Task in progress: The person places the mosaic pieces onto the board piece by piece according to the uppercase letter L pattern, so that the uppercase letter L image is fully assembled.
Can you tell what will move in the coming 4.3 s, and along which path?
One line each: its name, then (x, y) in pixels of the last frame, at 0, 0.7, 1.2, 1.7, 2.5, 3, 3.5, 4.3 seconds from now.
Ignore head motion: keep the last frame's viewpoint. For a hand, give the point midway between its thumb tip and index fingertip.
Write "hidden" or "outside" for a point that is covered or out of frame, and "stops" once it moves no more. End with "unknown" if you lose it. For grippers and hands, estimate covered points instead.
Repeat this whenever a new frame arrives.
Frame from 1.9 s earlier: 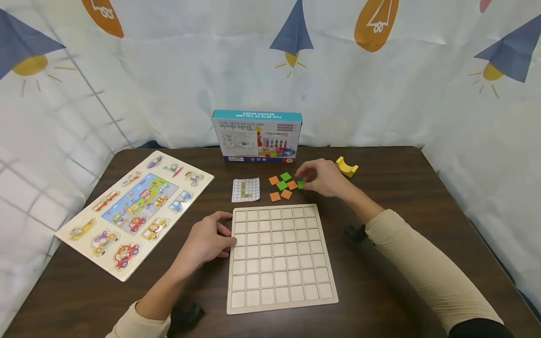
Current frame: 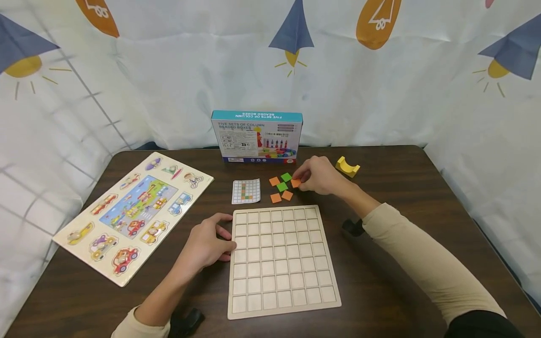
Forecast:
orange square tile: (296, 183) (291, 194) (280, 210) (269, 223) (266, 227) stops
right hand: (289, 185) (284, 196) (272, 214) (261, 227) (257, 230) (257, 230) (257, 230) (273, 210)

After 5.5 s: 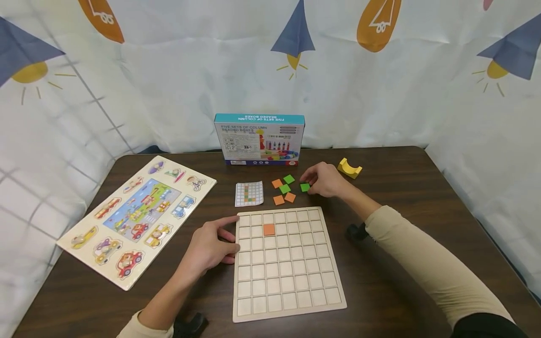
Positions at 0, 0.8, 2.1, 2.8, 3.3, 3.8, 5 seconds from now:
green square tile: (305, 187) (305, 186) (298, 197) (297, 203) (288, 217) (277, 233) (269, 241)
right hand: (297, 189) (297, 188) (292, 198) (290, 205) (280, 219) (267, 238) (259, 245)

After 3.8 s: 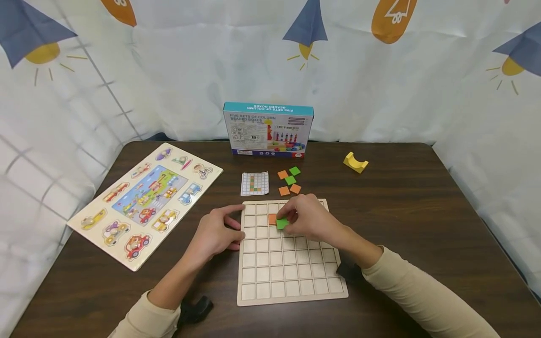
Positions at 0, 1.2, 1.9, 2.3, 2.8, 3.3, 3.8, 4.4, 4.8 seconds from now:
green square tile: (282, 223) (274, 231) stops
right hand: (273, 228) (264, 235) (267, 232) (276, 217) (288, 197) stops

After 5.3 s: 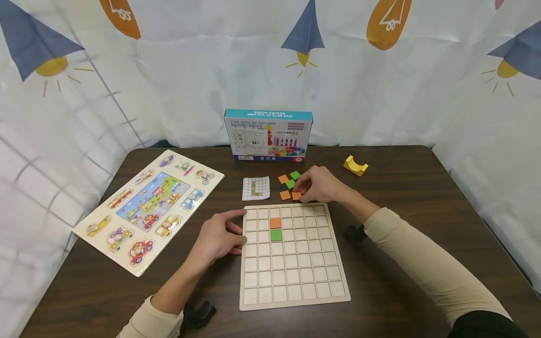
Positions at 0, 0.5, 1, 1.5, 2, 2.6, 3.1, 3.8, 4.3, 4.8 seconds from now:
orange square tile: (297, 195) (296, 201) (293, 213) (286, 225) (280, 239) (278, 247) stops
right hand: (290, 198) (290, 204) (285, 217) (279, 230) (272, 243) (269, 252) (268, 253) (267, 253) (270, 245) (274, 230)

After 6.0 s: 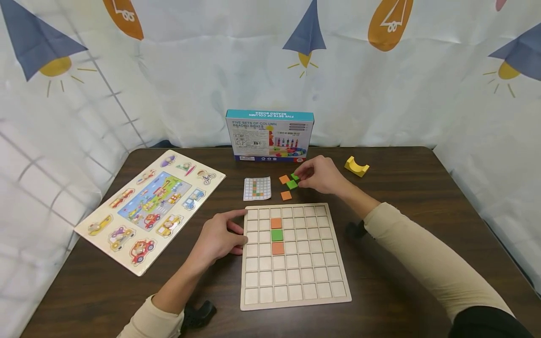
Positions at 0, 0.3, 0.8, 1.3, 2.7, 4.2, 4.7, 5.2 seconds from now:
green square tile: (295, 176) (295, 176) (296, 176) (296, 177) (298, 178) (294, 203) (288, 218) (283, 234)
right hand: (289, 181) (290, 177) (289, 176) (289, 178) (291, 179) (287, 206) (281, 222) (276, 239)

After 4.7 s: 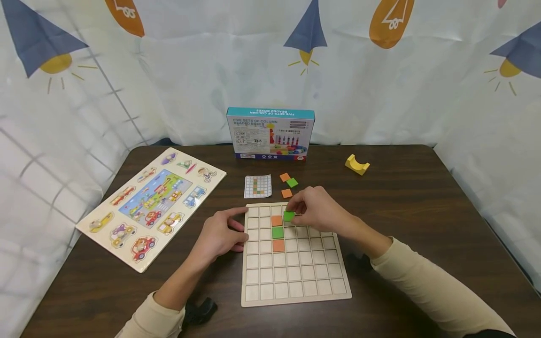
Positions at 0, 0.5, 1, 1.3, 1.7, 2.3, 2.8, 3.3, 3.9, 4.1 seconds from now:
green square tile: (289, 216) (284, 231) (282, 245) (281, 251) (281, 258) stops
right hand: (281, 220) (277, 236) (273, 251) (273, 257) (272, 264) (270, 264) (269, 265) (270, 261) (277, 236) (279, 225)

